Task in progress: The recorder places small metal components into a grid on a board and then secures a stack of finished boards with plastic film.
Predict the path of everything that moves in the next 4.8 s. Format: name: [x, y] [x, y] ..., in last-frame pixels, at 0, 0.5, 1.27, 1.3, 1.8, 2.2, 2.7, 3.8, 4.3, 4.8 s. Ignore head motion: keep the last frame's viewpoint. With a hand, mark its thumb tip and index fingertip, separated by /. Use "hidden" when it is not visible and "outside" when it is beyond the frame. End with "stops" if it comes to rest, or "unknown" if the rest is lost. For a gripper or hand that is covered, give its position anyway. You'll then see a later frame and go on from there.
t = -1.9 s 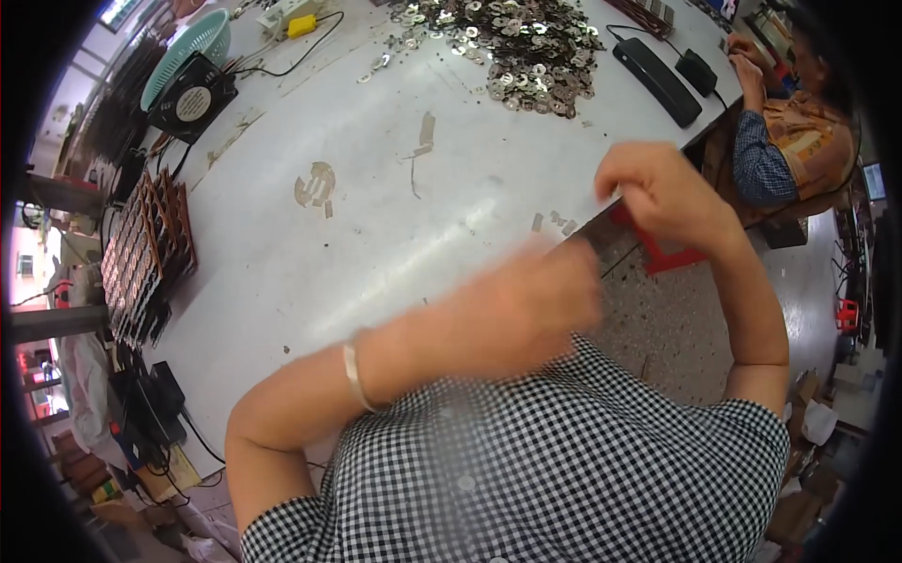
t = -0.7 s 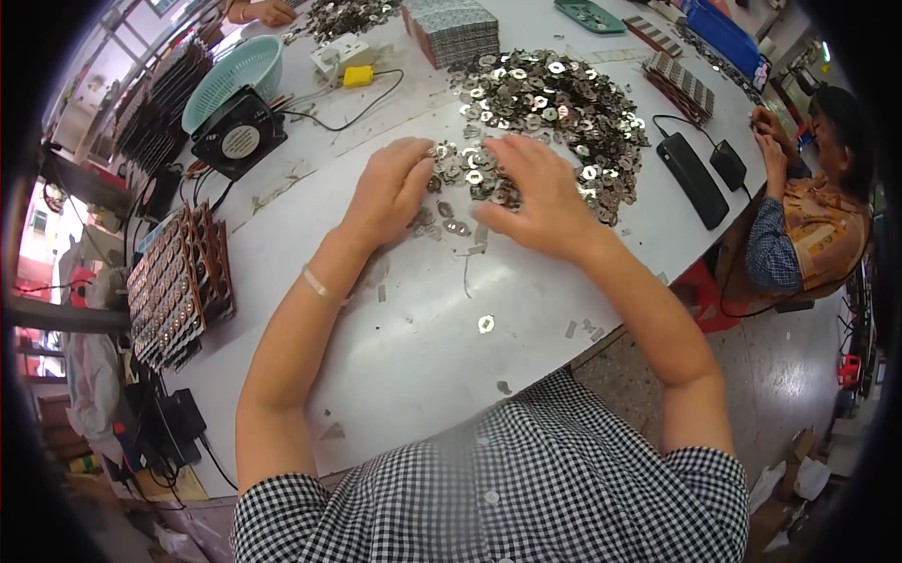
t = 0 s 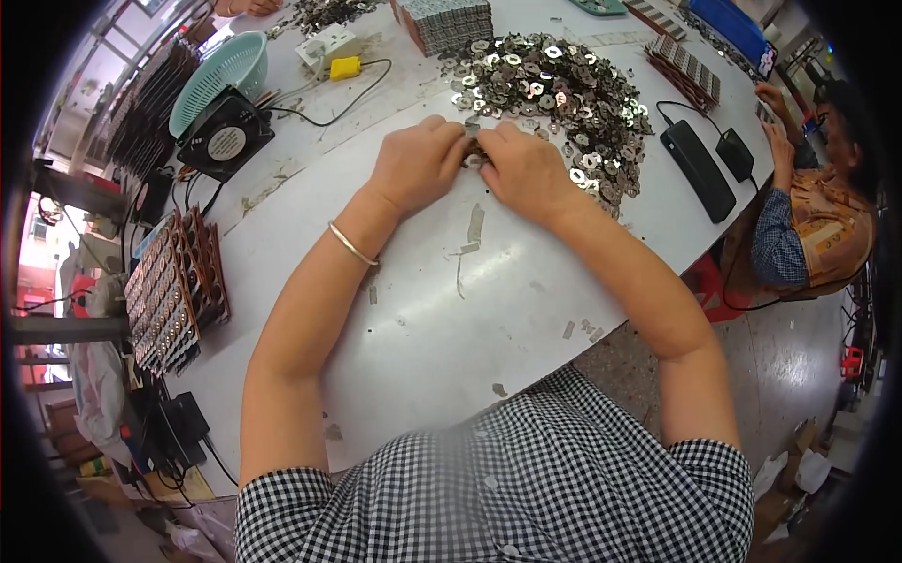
stack of circuit boards: [444, 23] [444, 23] [444, 23] [444, 23] [444, 23] [444, 23] [444, 23] outside [130, 248] [285, 394]
handful of small metal discs: [474, 148] [428, 216] [427, 226] [427, 226] [417, 241] [425, 240] [449, 218] [468, 199] stops
left hand: [466, 147]/[463, 135] [385, 143]/[402, 160] [278, 357]/[255, 313] [292, 379]/[260, 333] [409, 338]/[358, 263] [426, 294]/[378, 222] [407, 265]/[370, 198] outside [110, 280]/[159, 182] [223, 397]/[250, 343]
right hand: [479, 163]/[478, 133] [427, 170]/[429, 142] [486, 298]/[460, 237] [486, 301]/[459, 240] [481, 292]/[452, 223] [485, 265]/[458, 190] [470, 37]/[475, 30] outside [241, 360]/[149, 218] [439, 426]/[399, 401]

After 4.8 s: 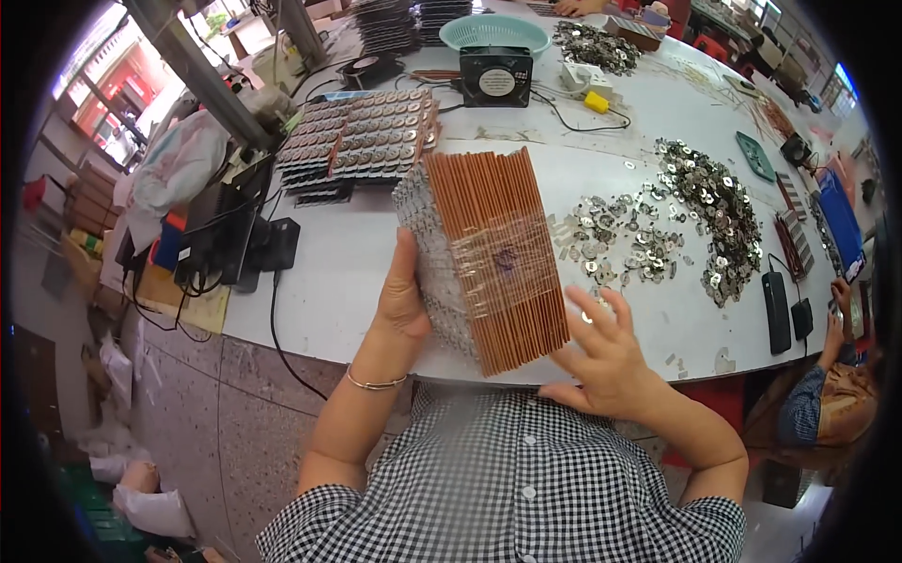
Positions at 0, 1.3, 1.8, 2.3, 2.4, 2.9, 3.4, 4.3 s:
stack of circuit boards: [482, 260] [527, 252] [494, 267] [528, 246] [532, 248] [563, 246] [561, 251] [547, 264]
clear plastic film strip: [500, 267] [529, 260] [501, 279] [527, 244] [523, 248] [542, 237] [549, 233] [541, 244]
left hand: [393, 230]/[452, 213] [447, 172]/[514, 193] [519, 192]/[523, 219] [504, 198]/[507, 213] [496, 202]/[507, 192] [505, 227]/[510, 193] [515, 230]/[513, 223] [497, 243]/[503, 231]
right hand: [548, 381]/[544, 336] [562, 298]/[562, 237] [510, 323]/[514, 280] [562, 276]/[548, 252] [564, 277]/[557, 247] [623, 269]/[587, 242] [635, 261]/[593, 239] [611, 261]/[570, 251]

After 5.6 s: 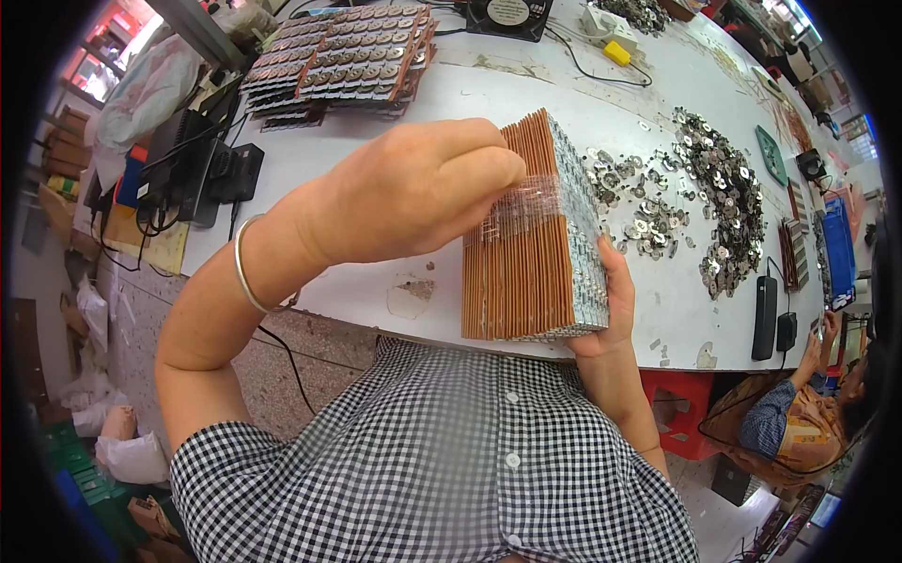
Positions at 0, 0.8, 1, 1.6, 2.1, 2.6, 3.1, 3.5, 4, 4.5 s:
stack of circuit boards: [536, 232] [532, 236] [534, 234] [534, 244] [527, 251] [532, 242] [510, 256] [491, 225] [499, 230] [500, 232]
clear plastic film strip: [526, 207] [523, 196] [526, 202] [526, 209] [523, 213] [529, 219] [511, 246] [495, 200] [482, 201] [479, 195]
left hand: [482, 192]/[512, 175] [469, 219]/[472, 208] [477, 216]/[482, 201] [463, 217]/[493, 200] [445, 244]/[444, 228] [439, 190]/[472, 164] [488, 309]/[514, 207] [497, 242]/[480, 170] [508, 245]/[464, 166] [513, 251]/[480, 165]
right hand: [604, 236]/[557, 216] [601, 238]/[555, 217] [602, 240]/[554, 221] [596, 239]/[546, 226] [590, 248]/[540, 229] [587, 248]/[547, 231] [577, 232]/[532, 224] [562, 226]/[561, 218] [517, 212]/[515, 197] [510, 195]/[522, 184]

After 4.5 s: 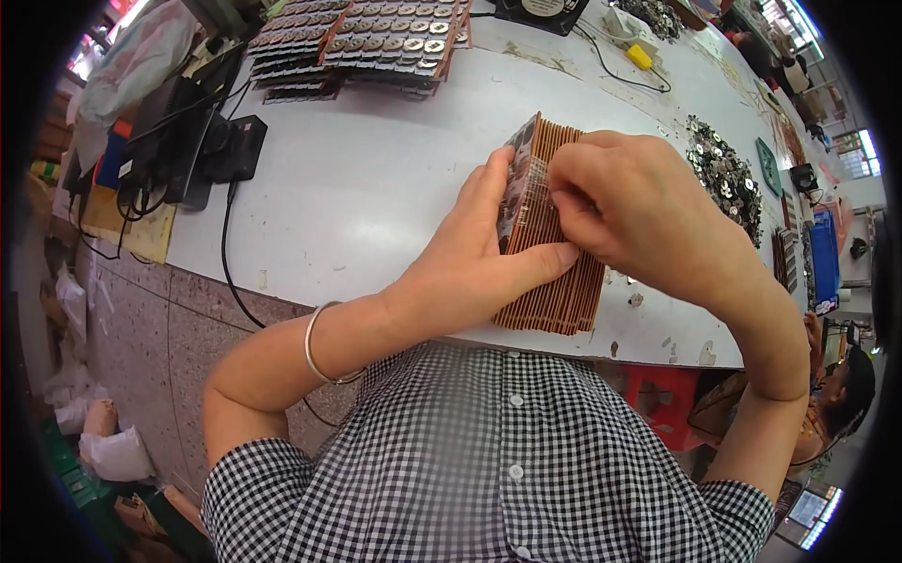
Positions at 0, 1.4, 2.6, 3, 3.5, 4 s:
stack of circuit boards: [547, 229] [550, 239] [541, 253] [543, 232] [521, 231] [513, 243]
clear plastic film strip: [530, 190] [577, 210] [536, 199] [558, 209] [562, 207] [596, 129]
left hand: [568, 252]/[521, 157] [563, 255]/[526, 163] [461, 166]/[484, 170] [445, 144]/[440, 154] [501, 91]/[505, 79] [483, 327]/[489, 192]
right hand: [567, 194]/[578, 183] [545, 184]/[523, 164] [447, 152]/[442, 128] [485, 129]/[469, 137] [459, 165]/[447, 168] [549, 87]/[524, 130]

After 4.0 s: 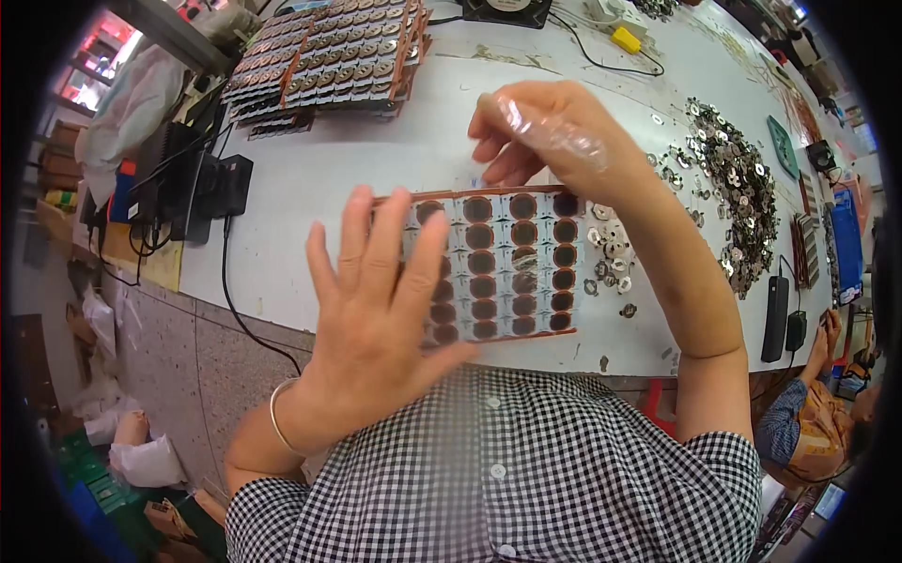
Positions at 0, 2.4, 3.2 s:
stack of circuit boards: [476, 265] [391, 251] [402, 244]
clear plastic film strip: [550, 135] [745, 329] hidden
left hand: [454, 348]/[435, 220] [436, 360]/[398, 279] [426, 350]/[311, 290]
right hand: [481, 100]/[476, 146] [857, 363]/[844, 380] [497, 326]/[504, 316]

